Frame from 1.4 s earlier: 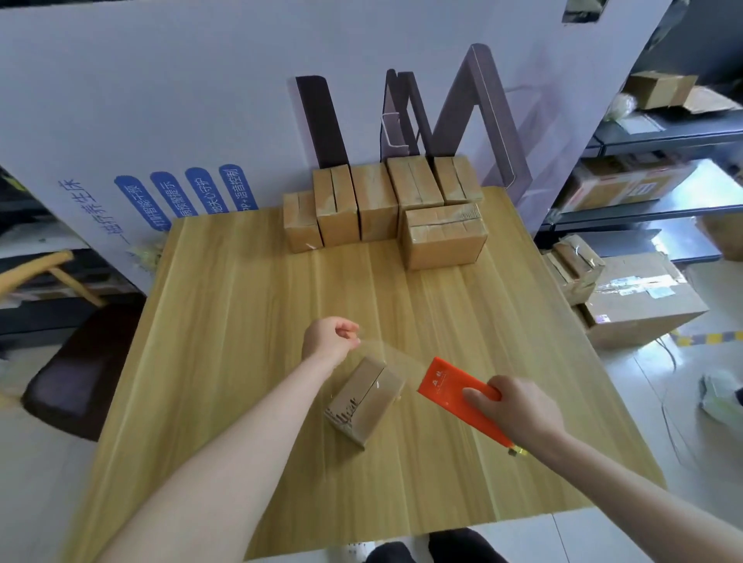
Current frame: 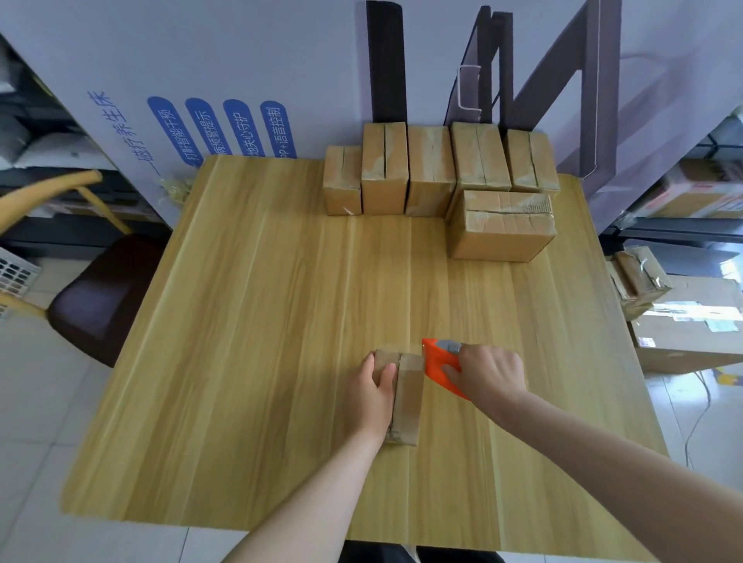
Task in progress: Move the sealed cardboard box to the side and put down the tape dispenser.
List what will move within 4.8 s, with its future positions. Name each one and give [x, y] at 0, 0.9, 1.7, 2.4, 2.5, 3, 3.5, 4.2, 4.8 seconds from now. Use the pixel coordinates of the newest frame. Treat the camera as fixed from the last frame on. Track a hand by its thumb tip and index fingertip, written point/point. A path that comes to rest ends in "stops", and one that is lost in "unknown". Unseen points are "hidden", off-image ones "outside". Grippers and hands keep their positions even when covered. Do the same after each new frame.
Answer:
small cardboard box with black print: [398, 397] [428, 388] [428, 387] [418, 389] [419, 388] [418, 382] [404, 271] [421, 208] [426, 206]
orange tape dispenser: [445, 366] [463, 347] [459, 346] [460, 348] [460, 349] [469, 343] [525, 322] [497, 291] [445, 308]
left hand: [389, 364]/[369, 352] [401, 367]/[406, 344] [405, 361]/[405, 325] [380, 377]/[371, 381] [380, 376]/[381, 379] [416, 376]/[408, 379] [407, 271]/[393, 278] [418, 210]/[404, 224] [382, 278]/[391, 270]
right hand: [448, 355]/[464, 366] [476, 330]/[471, 357] [474, 329]/[469, 357] [473, 330]/[469, 359] [473, 331]/[469, 359] [485, 330]/[475, 360] [539, 316]/[527, 336] [509, 297]/[516, 301] [452, 319]/[456, 312]

